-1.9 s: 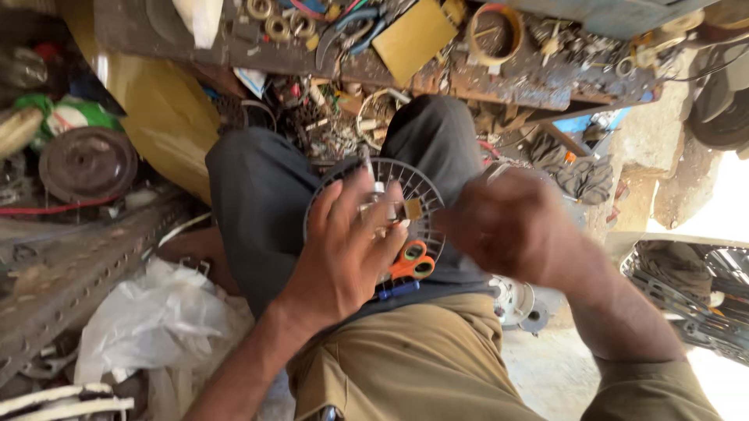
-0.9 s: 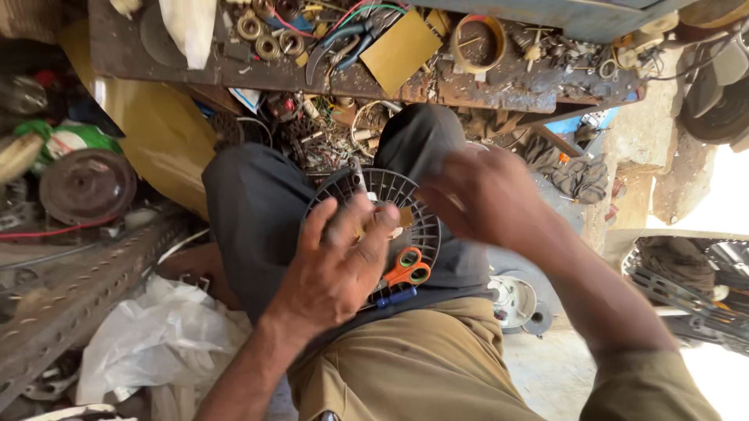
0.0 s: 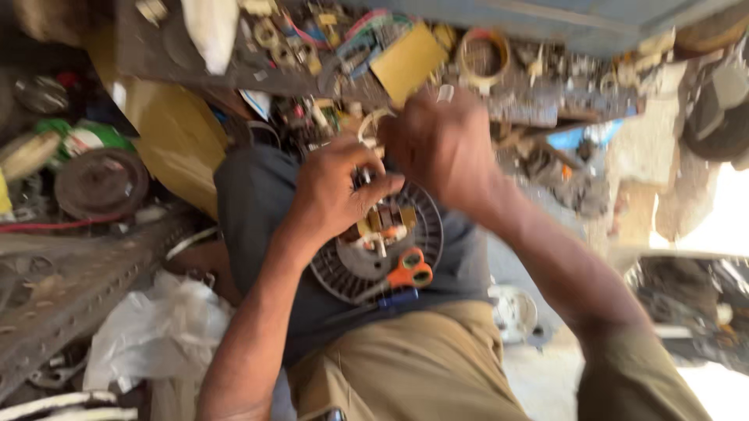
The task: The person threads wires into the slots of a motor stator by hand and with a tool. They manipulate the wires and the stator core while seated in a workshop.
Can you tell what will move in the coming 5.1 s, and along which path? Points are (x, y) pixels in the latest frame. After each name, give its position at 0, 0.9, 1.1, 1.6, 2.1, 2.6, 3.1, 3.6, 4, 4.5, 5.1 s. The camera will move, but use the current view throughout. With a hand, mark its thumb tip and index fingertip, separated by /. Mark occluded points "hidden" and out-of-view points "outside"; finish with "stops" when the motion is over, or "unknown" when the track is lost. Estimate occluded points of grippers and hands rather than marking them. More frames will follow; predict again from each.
motor stator with steel shaft: (379, 221) (390, 206) (391, 211) (382, 215) (384, 214) (363, 224) (384, 218) (379, 218) (386, 220) (383, 216) (389, 217)
left hand: (385, 186)/(372, 175) (384, 221)/(382, 205) (378, 211)/(379, 204) (387, 245)/(389, 232) (369, 208)/(367, 200) (375, 195)/(370, 186) (386, 190)/(372, 181) (380, 254)/(381, 238) (386, 184)/(379, 177) (380, 219)/(376, 211) (375, 206)/(373, 198)
right hand: (390, 176)/(397, 170) (435, 231)/(432, 223) (390, 159)/(389, 153) (425, 210)/(423, 201) (424, 267)/(422, 258) (404, 231)/(394, 218) (389, 169)/(386, 162) (423, 218)/(409, 211) (392, 159)/(392, 153) (384, 169)/(378, 162) (387, 153)/(384, 144)

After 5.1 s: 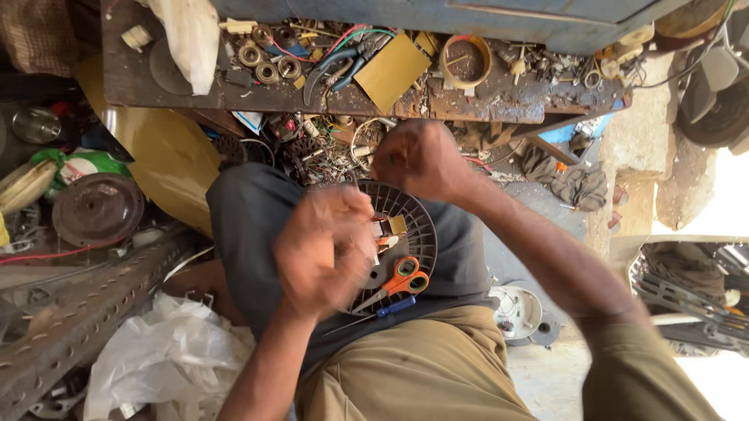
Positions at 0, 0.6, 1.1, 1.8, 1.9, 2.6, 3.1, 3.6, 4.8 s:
motor stator with steel shaft: (382, 229) (380, 218) (380, 224) (380, 221) (376, 222) (378, 224) (370, 235) (366, 238) (385, 243)
thin copper wire: hidden hidden hidden hidden hidden (401, 171) (384, 193) (371, 165) (368, 168)
left hand: (367, 220)/(365, 211) (371, 237)/(371, 231) (377, 249)/(385, 242) (395, 251)/(390, 241) (392, 250)/(389, 235) (361, 232)/(358, 210) (372, 254)/(342, 203) (363, 238)/(338, 195) (364, 255)/(342, 233)
right hand: (379, 165)/(376, 157) (398, 184)/(395, 178) (433, 244)/(418, 232) (441, 170)/(446, 162) (417, 185)/(422, 175) (431, 268)/(417, 257) (388, 162)/(387, 163) (396, 215)/(368, 194) (425, 213)/(395, 206)

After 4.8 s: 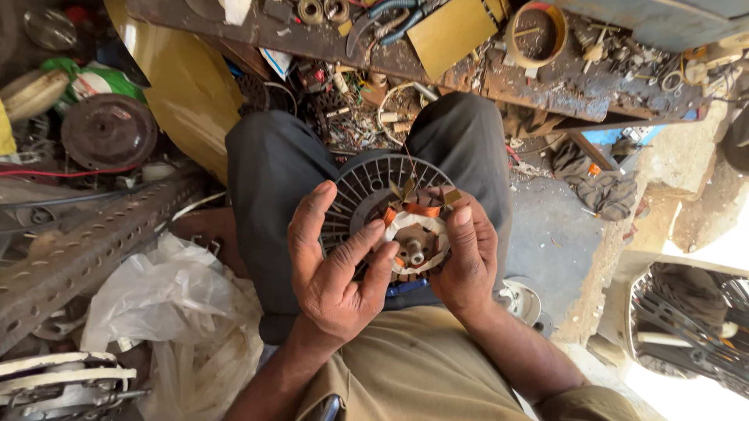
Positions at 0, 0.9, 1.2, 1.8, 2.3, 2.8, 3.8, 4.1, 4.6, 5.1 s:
motor stator with steel shaft: (413, 234) (395, 229) (407, 227) (413, 229) (418, 228) (407, 234) (413, 236) (416, 229) (388, 230) (411, 226)
left hand: (394, 246)/(377, 220) (385, 252)/(355, 206) (394, 249)/(372, 206) (404, 205)/(396, 191) (428, 263)/(429, 245) (390, 225)/(394, 219) (408, 201)/(399, 193) (395, 214)/(397, 207) (410, 197)/(403, 189) (411, 195)/(403, 188)
right hand: (465, 210)/(431, 195) (411, 252)/(415, 216) (430, 255)/(430, 212) (411, 165)/(415, 166) (466, 221)/(465, 211) (440, 297)/(430, 281) (436, 125)/(438, 125) (456, 304)/(450, 289) (427, 240)/(420, 223) (418, 163)/(420, 157)

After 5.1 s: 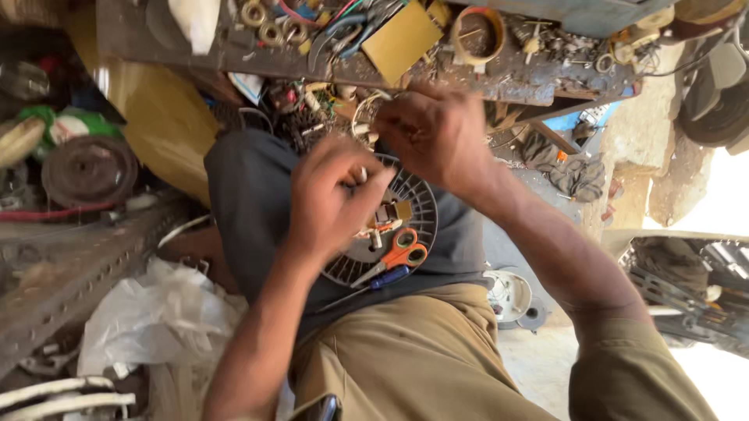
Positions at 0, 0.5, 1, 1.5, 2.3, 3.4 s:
left hand: (380, 185)/(372, 179) (387, 217)/(379, 215) (387, 246)/(386, 230) (365, 208)/(361, 199) (373, 189)/(374, 181) (372, 218)/(374, 209)
right hand: (385, 158)/(386, 152) (398, 171)/(397, 163) (425, 209)/(426, 200) (423, 270)/(427, 263) (420, 272)/(403, 258) (438, 269)/(424, 254)

